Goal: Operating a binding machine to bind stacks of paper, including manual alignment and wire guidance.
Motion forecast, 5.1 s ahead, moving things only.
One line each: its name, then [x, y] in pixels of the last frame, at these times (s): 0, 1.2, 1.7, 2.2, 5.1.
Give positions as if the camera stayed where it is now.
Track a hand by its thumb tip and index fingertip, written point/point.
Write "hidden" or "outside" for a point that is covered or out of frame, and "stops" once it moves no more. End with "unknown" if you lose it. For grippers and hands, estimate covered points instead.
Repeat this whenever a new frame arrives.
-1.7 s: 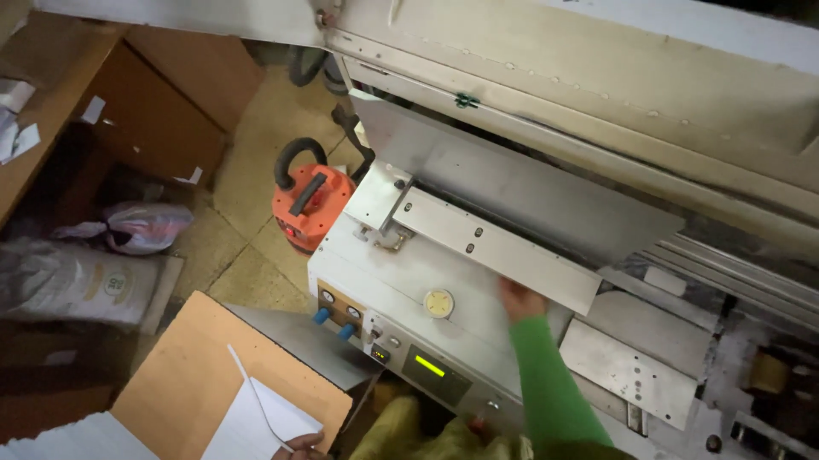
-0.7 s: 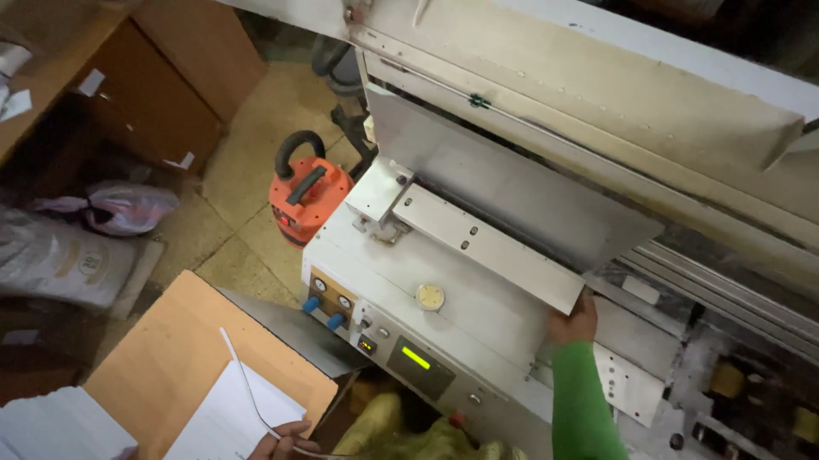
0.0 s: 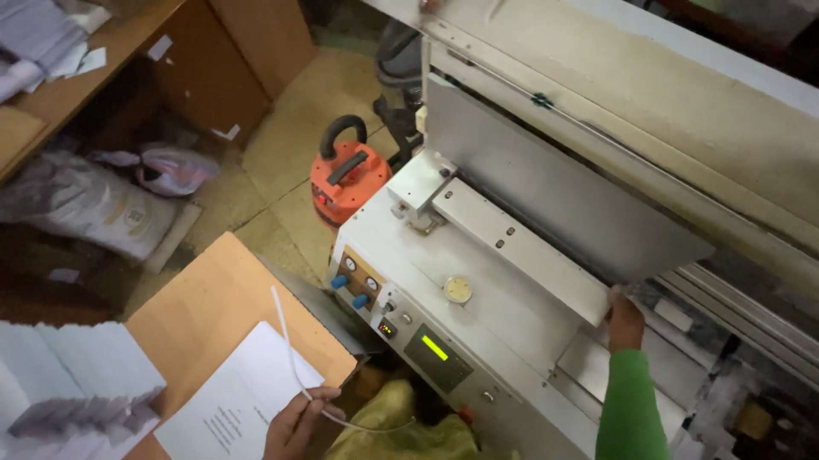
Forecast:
thin white wire: [305, 390] [294, 404] [277, 407] [271, 401] hidden
left hand: [316, 399]/[335, 394] [308, 411]/[331, 404] [290, 413]/[311, 405] [282, 409]/[301, 400] outside
right hand: [621, 297]/[615, 309] [525, 228]/[552, 244] [479, 192]/[502, 213] [448, 175]/[476, 188] [500, 382]/[499, 377]

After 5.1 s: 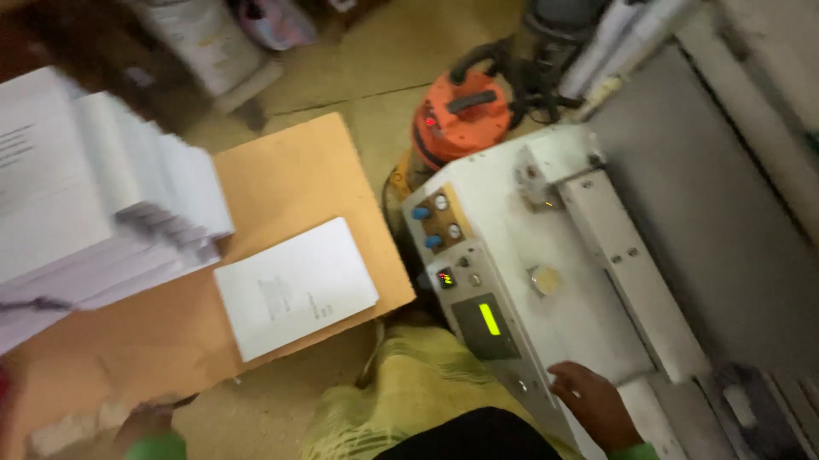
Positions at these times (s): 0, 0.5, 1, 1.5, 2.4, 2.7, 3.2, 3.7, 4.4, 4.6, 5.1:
thin white wire: hidden hidden [437, 327] outside outside outside outside outside outside stops
left hand: [171, 428]/[189, 395] [169, 412]/[170, 411] [402, 313]/[410, 315] outside [506, 347]/[541, 337] [529, 365]/[560, 361] [512, 376]/[545, 366] [510, 375]/[542, 366] [512, 379]/[537, 367] [514, 382]/[535, 370] [524, 391]/[542, 380]
right hand: [555, 383]/[551, 377] [443, 260]/[440, 254] [525, 393]/[510, 362] outside outside outside outside outside outside outside outside

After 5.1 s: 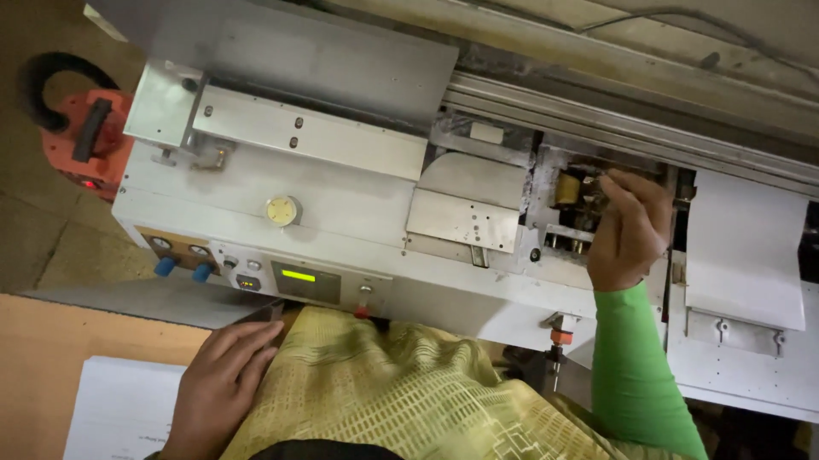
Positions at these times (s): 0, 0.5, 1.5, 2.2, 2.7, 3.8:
left hand: [269, 351]/[279, 324] [250, 362]/[257, 337] [156, 411]/[145, 397] [81, 276]/[71, 255] [128, 186]/[108, 183] [121, 203]/[100, 186]
right hand: [622, 195]/[604, 184] [508, 215]/[496, 219] [242, 242]/[231, 231] [190, 232]/[167, 206] stops

